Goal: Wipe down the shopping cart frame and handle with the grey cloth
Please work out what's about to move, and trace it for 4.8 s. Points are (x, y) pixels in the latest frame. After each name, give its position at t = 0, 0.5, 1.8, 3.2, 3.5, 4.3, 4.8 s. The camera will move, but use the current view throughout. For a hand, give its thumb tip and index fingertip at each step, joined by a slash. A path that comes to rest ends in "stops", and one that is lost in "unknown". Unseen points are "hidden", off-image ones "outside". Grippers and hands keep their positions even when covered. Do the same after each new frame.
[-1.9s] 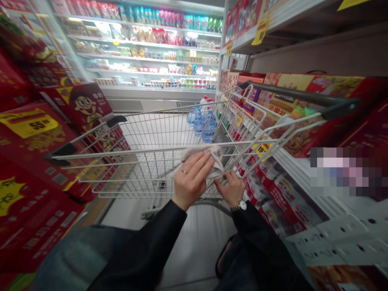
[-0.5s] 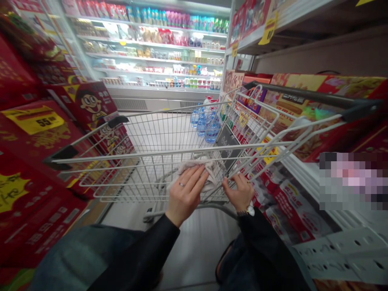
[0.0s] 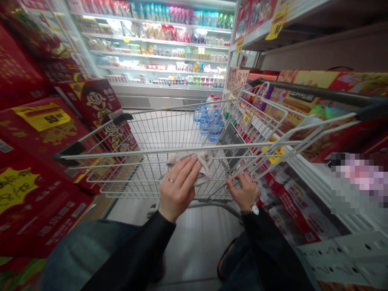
grey cloth: (192, 165) (178, 165) (151, 180) (137, 186) (126, 188) (107, 190) (104, 193)
left hand: (186, 181)/(203, 165) (175, 183)/(187, 167) (152, 197)/(159, 179) (133, 204)/(141, 185) (125, 203)/(130, 184) (111, 205)/(109, 187) (106, 209)/(104, 192)
right hand: (231, 177)/(235, 181) (232, 176)/(235, 180) (229, 180)/(242, 178) (178, 198)/(169, 190) (177, 198)/(169, 190) (180, 201)/(170, 191) (178, 201)/(169, 191)

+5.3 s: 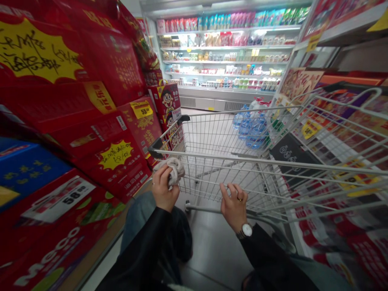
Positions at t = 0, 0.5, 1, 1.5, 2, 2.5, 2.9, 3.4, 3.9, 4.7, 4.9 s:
grey cloth: (173, 170) (167, 171) (159, 168) (169, 168) (175, 174) (180, 177) (182, 177) (189, 180) (197, 176) (212, 184) (213, 177)
left hand: (173, 181)/(173, 168) (168, 182)/(165, 169) (162, 177)/(157, 167) (170, 180)/(167, 167) (175, 184)/(175, 171) (183, 189)/(186, 175) (185, 188)/(187, 174) (191, 191)/(196, 176) (197, 190)/(202, 175) (209, 193)/(218, 180) (211, 190)/(220, 176)
right hand: (226, 197)/(220, 185) (225, 195)/(220, 185) (225, 195)/(220, 185) (225, 196)/(220, 185) (226, 197)/(221, 185) (226, 198)/(221, 184) (227, 200)/(222, 184) (230, 201)/(225, 187) (235, 201)/(234, 184) stops

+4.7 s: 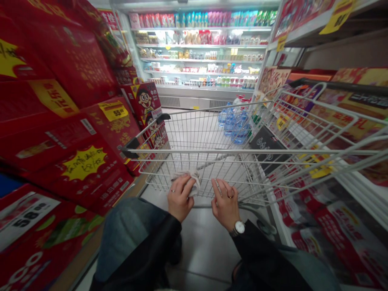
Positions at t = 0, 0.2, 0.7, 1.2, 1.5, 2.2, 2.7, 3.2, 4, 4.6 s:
grey cloth: (190, 183) (190, 176) (194, 176) (200, 175) (203, 180) (204, 179) (206, 179) (210, 179) (219, 179) (230, 180)
left hand: (188, 193)/(196, 178) (189, 189)/(196, 174) (193, 190)/(200, 175) (197, 189)/(207, 175) (199, 193)/(210, 179) (200, 194)/(209, 180) (203, 195)/(213, 182) (206, 194)/(217, 181) (216, 195)/(227, 182) (224, 194)/(239, 184)
right hand: (214, 198)/(212, 180) (217, 196)/(214, 180) (228, 192)/(227, 181) (228, 192)/(227, 181) (226, 196)/(225, 181) (225, 201)/(220, 187) (230, 199)/(232, 187) (233, 198)/(234, 186) (239, 196)/(243, 182) (245, 196)/(244, 182)

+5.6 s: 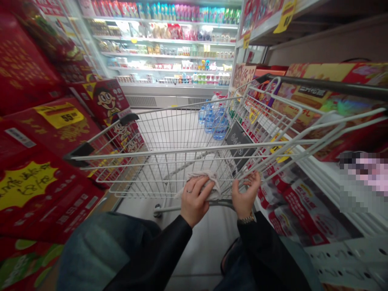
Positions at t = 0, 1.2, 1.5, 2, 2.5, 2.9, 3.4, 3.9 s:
grey cloth: (203, 183) (224, 178) (224, 183) (230, 183) (221, 194) (217, 197) (211, 198) (210, 196)
left hand: (202, 196)/(215, 183) (224, 189)/(238, 181) (225, 191)/(239, 184) (234, 190)/(245, 183) (225, 198)/(236, 192) (220, 202)/(230, 195) (214, 203)/(225, 196) (210, 202)/(223, 194)
right hand: (237, 180)/(256, 170) (253, 179)/(255, 172) (256, 180)/(255, 172) (258, 179)/(254, 172) (259, 177)/(254, 172) (244, 177)/(254, 171) (239, 177)/(255, 169) (241, 174)/(255, 167)

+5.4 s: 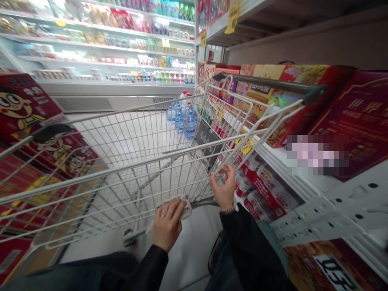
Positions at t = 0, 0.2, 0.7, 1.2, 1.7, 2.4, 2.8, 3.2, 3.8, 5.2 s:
grey cloth: (176, 209) (176, 209) (174, 209) (170, 211) (166, 215) (160, 217) (157, 217) (150, 219) (143, 226) (127, 227)
left hand: (174, 217)/(187, 202) (173, 216)/(184, 201) (171, 217)/(182, 201) (166, 219)/(177, 203) (164, 225)/(174, 208) (157, 226)/(170, 207) (156, 227)/(168, 207) (149, 229)/(160, 209) (141, 236)/(152, 215) (126, 242)/(133, 219)
right hand: (214, 174)/(225, 164) (215, 175)/(225, 165) (215, 174)/(225, 164) (216, 174)/(225, 165) (211, 181)/(210, 172) (189, 192)/(185, 184) stops

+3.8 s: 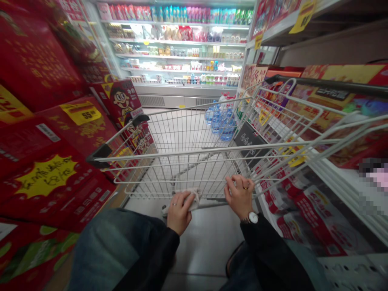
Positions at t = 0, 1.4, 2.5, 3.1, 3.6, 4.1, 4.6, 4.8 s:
grey cloth: (187, 200) (177, 196) (168, 198) (160, 197) (149, 194) (145, 194) (141, 196) (140, 197)
left hand: (185, 207)/(196, 194) (175, 206)/(182, 191) (165, 208)/(175, 193) (158, 207)/(164, 191) (150, 204)/(153, 190) (147, 203)/(148, 190) (140, 205)/(142, 190) (140, 206)/(142, 192)

